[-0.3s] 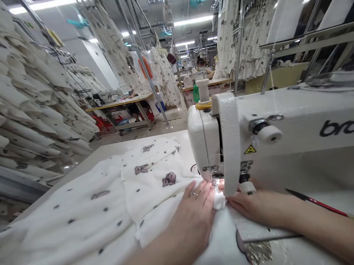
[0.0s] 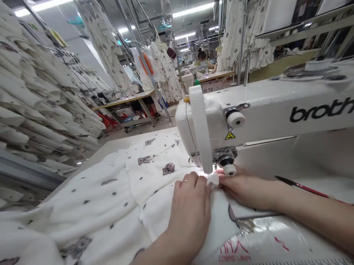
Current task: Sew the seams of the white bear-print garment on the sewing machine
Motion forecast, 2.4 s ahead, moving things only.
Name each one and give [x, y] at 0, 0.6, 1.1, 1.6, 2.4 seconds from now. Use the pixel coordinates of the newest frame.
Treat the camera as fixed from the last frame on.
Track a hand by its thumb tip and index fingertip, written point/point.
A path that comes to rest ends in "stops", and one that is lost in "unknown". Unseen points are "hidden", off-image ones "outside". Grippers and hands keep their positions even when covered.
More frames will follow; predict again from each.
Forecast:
white bear-print garment: [130, 199] [131, 198] [131, 194] [129, 199] [136, 187]
left hand: [206, 186]/[209, 191] [214, 218]/[221, 213] [212, 205]/[217, 198] [204, 209]/[213, 206] [206, 214]/[212, 218]
right hand: [225, 186]/[222, 190] [220, 190]/[217, 192] [224, 185]/[220, 188] [226, 211]/[215, 209] [227, 217]/[228, 224]

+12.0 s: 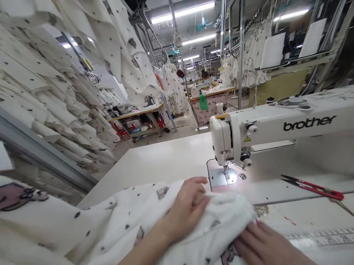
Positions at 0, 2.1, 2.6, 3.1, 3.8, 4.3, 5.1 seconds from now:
white bear-print garment: [144, 225] [156, 222] [162, 220] [163, 216] [170, 200] [173, 189] [175, 175]
left hand: [203, 197]/[205, 195] [207, 207]/[203, 216] [221, 199]/[217, 208] [222, 201]/[219, 207] [221, 204]/[220, 207] [220, 185]/[220, 187] [219, 171]/[220, 170]

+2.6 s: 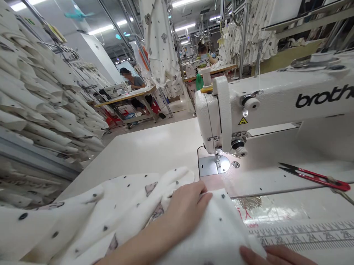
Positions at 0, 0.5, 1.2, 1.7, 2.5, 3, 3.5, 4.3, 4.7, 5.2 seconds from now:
white bear-print garment: [136, 221] [138, 214] [147, 196] [152, 183] [157, 166] [155, 168] [150, 190] [150, 189] [153, 187] [154, 181]
left hand: [208, 192]/[204, 201] [209, 194]/[207, 200] [209, 196]/[208, 199] [209, 176]/[209, 178] [209, 160]/[211, 159] [205, 155]/[208, 157] [219, 202]/[227, 198] [221, 195]/[225, 192] [222, 196]/[225, 196] [215, 193]/[223, 188]

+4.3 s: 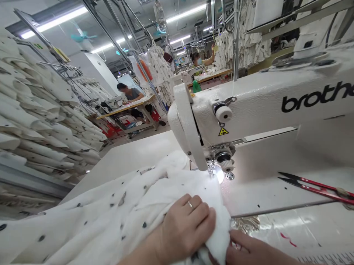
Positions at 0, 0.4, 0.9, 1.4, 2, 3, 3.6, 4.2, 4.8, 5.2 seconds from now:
white bear-print garment: [130, 213] [131, 213] [134, 204] [135, 196] [137, 197] [134, 204] [134, 206] [133, 210] [132, 201] [134, 194]
left hand: [210, 219]/[216, 215] [212, 221]/[218, 218] [205, 216]/[216, 207] [205, 203]/[212, 181] [206, 201]/[214, 202] [215, 211]/[215, 215] [207, 211]/[214, 213] [210, 217]/[218, 210] [199, 215]/[212, 208] [198, 197]/[211, 192]

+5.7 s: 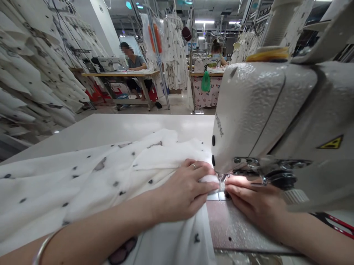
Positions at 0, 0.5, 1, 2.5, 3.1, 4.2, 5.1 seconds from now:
white bear-print garment: [116, 188] [116, 189] [114, 189] hidden outside hidden hidden
left hand: [208, 192]/[220, 190] [207, 184]/[218, 182] [209, 189]/[222, 187] unknown

